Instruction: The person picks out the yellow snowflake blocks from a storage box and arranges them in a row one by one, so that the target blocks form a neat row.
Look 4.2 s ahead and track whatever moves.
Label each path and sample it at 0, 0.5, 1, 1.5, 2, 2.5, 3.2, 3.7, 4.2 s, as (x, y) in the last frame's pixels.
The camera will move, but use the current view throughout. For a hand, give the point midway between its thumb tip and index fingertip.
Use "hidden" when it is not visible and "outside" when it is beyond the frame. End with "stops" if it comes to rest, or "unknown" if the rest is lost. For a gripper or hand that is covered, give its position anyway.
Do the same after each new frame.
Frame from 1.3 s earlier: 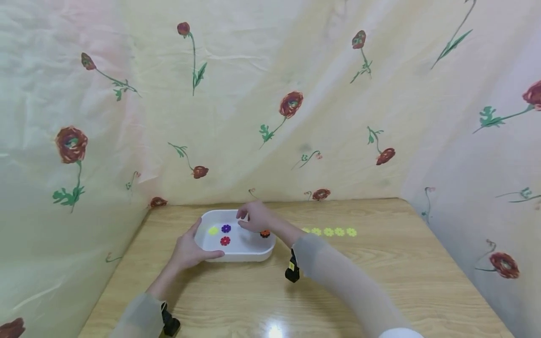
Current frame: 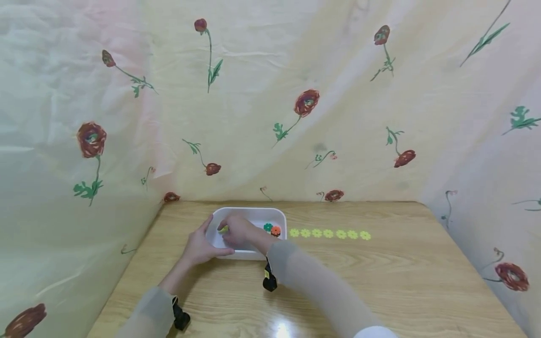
yellow snowflake block: (224, 229) (225, 231) (225, 235) (225, 239) (225, 241) (233, 231) (250, 221) (258, 218) (269, 213)
right hand: (230, 234) (230, 235) (232, 239) (234, 242) (234, 244) (240, 234) (256, 224) (264, 221) (273, 216)

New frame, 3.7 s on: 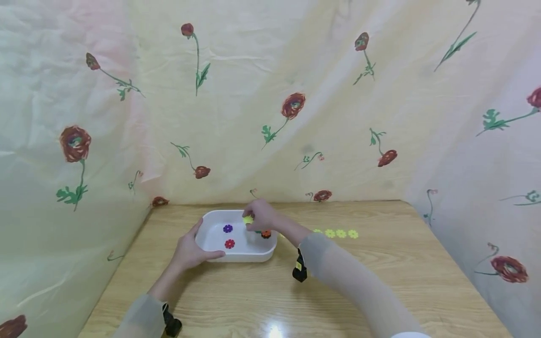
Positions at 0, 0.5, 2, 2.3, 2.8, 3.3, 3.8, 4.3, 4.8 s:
yellow snowflake block: (248, 220) (258, 215) (296, 212) (308, 211) (323, 214) (334, 217) (344, 220) (351, 223) (358, 227)
right hand: (253, 222) (263, 217) (303, 213) (315, 212) (329, 215) (341, 218) (350, 221) (357, 225) (364, 229)

